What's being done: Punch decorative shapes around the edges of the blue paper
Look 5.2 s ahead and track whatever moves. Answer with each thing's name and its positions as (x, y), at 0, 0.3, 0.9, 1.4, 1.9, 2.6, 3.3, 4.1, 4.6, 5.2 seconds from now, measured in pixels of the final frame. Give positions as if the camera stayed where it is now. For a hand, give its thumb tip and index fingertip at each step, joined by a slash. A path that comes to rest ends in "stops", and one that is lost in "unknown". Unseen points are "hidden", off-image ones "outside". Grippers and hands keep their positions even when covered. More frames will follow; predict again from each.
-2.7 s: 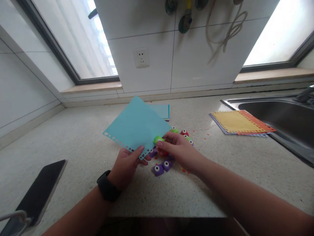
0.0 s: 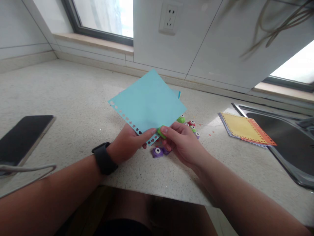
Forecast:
light blue paper sheet: (148, 105) (148, 104) (147, 103) (145, 103) (150, 106) (156, 108) (159, 110) (143, 100) (138, 98) (138, 97)
green craft punch: (161, 132) (161, 132) (162, 133) (177, 122) (185, 133) hidden hidden (185, 133) stops
red craft punch: (191, 125) (191, 125) (191, 125) (191, 125) (191, 125) (191, 125) (191, 125) (191, 125) (192, 123) (195, 117)
left hand: (156, 131)/(153, 134) (157, 131)/(154, 134) (156, 131)/(154, 133) (152, 126)/(150, 129) (152, 126)/(151, 129) (152, 127)/(152, 126) (154, 129)/(155, 124) (147, 121)/(143, 115) stops
right hand: (159, 127)/(163, 136) (159, 128)/(163, 135) (159, 128)/(162, 136) (178, 115)/(178, 126) (179, 121)/(179, 122) (180, 126)/(179, 133) (182, 124)/(179, 129) (198, 117)/(192, 116) (192, 122)/(189, 125) (198, 111)/(195, 117)

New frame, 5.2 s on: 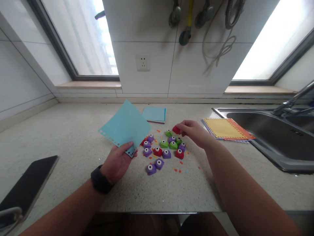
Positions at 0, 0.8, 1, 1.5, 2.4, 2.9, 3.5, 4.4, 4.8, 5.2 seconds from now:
light blue paper sheet: (126, 126) (127, 128) (123, 130) (112, 140) (111, 142) (120, 141) (132, 130) (135, 131) stops
red craft punch: (177, 130) (168, 129) (170, 133) (169, 146) (166, 148) (163, 147) (160, 138) (150, 147) stops
left hand: (135, 143)/(131, 139) (136, 142)/(131, 134) (135, 141)/(131, 133) (136, 143)/(135, 142) (137, 144)/(136, 144) (138, 144)/(136, 142) (142, 153)/(138, 145) (141, 147)/(139, 137) (143, 146)/(143, 140) (142, 146)/(143, 141)
right hand: (176, 125)/(176, 130) (166, 133)/(167, 127) (165, 139)/(168, 128) (160, 154)/(170, 141) (158, 160)/(165, 141) (156, 157)/(161, 139) (156, 140)/(160, 144) (147, 146)/(149, 150) (147, 146)/(149, 149) (147, 146)/(150, 152)

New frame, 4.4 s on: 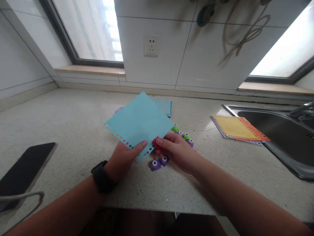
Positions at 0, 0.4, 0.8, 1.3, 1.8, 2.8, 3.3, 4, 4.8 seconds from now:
red craft punch: (156, 142) (156, 143) (155, 143) (155, 142) (156, 143) (155, 144) (155, 144) (156, 145) (171, 131)
left hand: (147, 141)/(144, 130) (148, 141)/(149, 133) (148, 140)/(149, 134) (148, 140)/(149, 135) (148, 140)/(149, 134) (148, 141)/(150, 135) (149, 141)/(150, 135) (149, 142)/(150, 137) (145, 139)/(145, 134)
right hand: (154, 140)/(156, 145) (153, 140)/(155, 144) (154, 140)/(156, 147) (154, 140)/(155, 146) (153, 140)/(156, 147) (152, 141)/(154, 147) (152, 141)/(155, 148) (153, 142)/(157, 149) (169, 127)/(169, 133)

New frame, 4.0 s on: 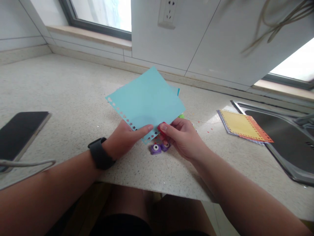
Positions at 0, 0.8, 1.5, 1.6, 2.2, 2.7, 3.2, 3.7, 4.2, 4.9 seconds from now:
light blue paper sheet: (146, 102) (145, 99) (151, 105) (151, 105) (156, 105) (159, 109) stops
red craft punch: (162, 128) (180, 116) (181, 116) (181, 115) hidden hidden hidden hidden hidden hidden
left hand: (155, 125)/(155, 119) (150, 121)/(150, 116) (152, 123)/(152, 121) (151, 122)/(152, 121) (152, 124)/(152, 125) (151, 124)/(152, 126) (151, 124)/(153, 125) (151, 122)/(153, 124) (150, 121)/(149, 125) (149, 123)/(149, 125)
right hand: (159, 125)/(162, 133) (180, 111)/(177, 118) (180, 114)/(177, 113) (180, 115)/(179, 112) (179, 123)/(176, 128) (184, 108)/(181, 119) (180, 114)/(181, 120) stops

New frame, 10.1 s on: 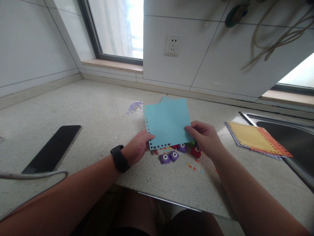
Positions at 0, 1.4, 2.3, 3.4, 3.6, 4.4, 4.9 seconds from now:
light blue paper sheet: (168, 123) (168, 123) (168, 123) (167, 123) (163, 120) (149, 110) (149, 110)
left hand: (156, 136)/(160, 137) (159, 138)/(160, 138) (160, 139)/(161, 142) (162, 140)/(162, 144) (161, 137)/(160, 140) (157, 129)/(153, 126) (157, 129)/(153, 126)
right hand: (185, 127)/(187, 132) (185, 127)/(187, 132) (185, 127)/(187, 132) (185, 128)/(186, 133) (189, 126)/(187, 130) (190, 131)/(188, 132) (202, 133)/(200, 135)

